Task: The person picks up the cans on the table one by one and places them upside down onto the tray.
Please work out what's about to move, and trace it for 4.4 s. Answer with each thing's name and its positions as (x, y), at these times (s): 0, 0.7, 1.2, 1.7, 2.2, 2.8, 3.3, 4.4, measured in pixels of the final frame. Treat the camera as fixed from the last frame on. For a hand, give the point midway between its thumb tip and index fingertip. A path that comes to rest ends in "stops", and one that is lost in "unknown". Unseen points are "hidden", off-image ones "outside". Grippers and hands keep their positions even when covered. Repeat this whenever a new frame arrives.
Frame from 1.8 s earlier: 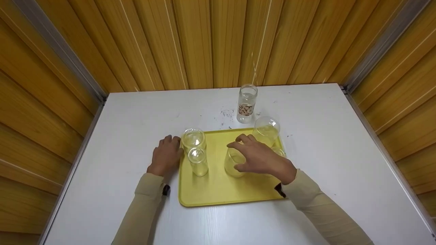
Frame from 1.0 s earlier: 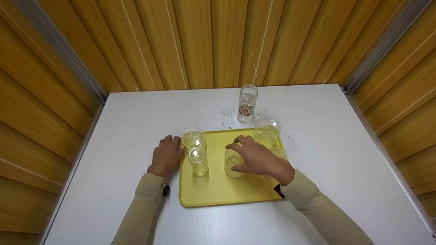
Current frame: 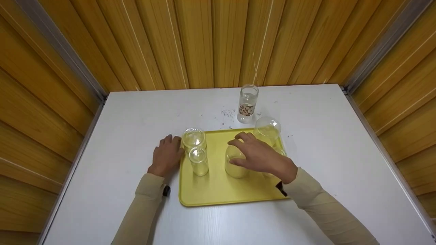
right hand: (233, 155) (238, 146) (241, 138) (244, 128) (247, 120) (248, 113) (250, 107) (256, 96)

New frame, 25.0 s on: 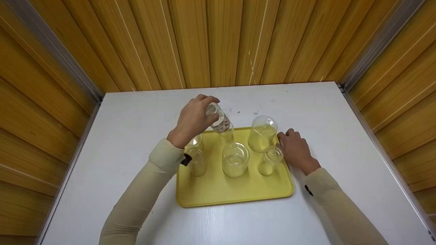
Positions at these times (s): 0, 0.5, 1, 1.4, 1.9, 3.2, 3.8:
tall clear can with floral label: (219, 120) (221, 122) (224, 124) (225, 126) (226, 127) stops
left hand: (221, 110) (224, 113) (230, 117) (234, 120) (238, 120) stops

